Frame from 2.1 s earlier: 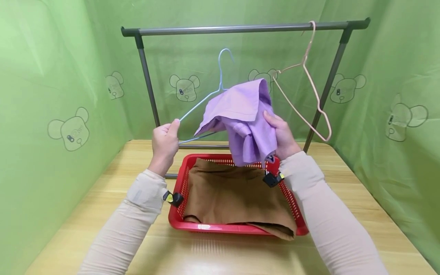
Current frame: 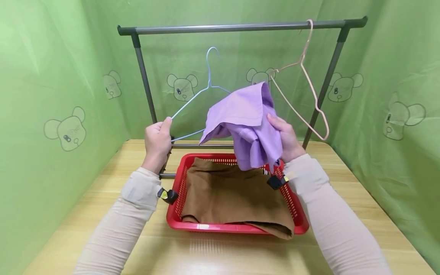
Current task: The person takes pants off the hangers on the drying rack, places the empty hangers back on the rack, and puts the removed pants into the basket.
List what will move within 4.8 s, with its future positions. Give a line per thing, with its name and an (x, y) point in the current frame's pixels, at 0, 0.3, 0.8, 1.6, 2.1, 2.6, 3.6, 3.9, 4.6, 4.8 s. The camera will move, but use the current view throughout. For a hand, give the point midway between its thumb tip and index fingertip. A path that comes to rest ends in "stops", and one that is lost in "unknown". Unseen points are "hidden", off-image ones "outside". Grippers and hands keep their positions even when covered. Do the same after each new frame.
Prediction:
light blue wire hanger: (208, 89) (208, 88) (207, 86) (201, 84) (197, 82) (195, 80) (196, 74) (195, 70) (194, 64) (195, 63)
purple shorts: (247, 124) (247, 126) (247, 127) (249, 130) (250, 134) (248, 138) (244, 146) (242, 150) (241, 156) (240, 157)
left hand: (180, 127) (180, 127) (179, 126) (175, 125) (171, 123) (170, 122) (169, 118) (168, 116) (168, 110) (168, 109)
right hand: (273, 114) (272, 115) (272, 116) (273, 117) (273, 121) (271, 123) (264, 131) (261, 133) (260, 140) (260, 141)

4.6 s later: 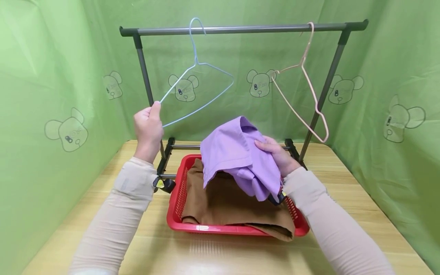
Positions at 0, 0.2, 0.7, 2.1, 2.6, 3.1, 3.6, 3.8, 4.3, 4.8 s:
purple shorts: (241, 157) (240, 159) (240, 162) (236, 176) (235, 177) (232, 182) (230, 183) (230, 184) (228, 186) (225, 189)
left hand: (170, 111) (170, 110) (170, 108) (174, 104) (178, 104) (180, 107) (182, 109) (182, 109) (185, 110) (189, 106)
right hand: (260, 141) (260, 143) (259, 144) (253, 157) (252, 159) (248, 162) (246, 166) (246, 168) (243, 171) (242, 174)

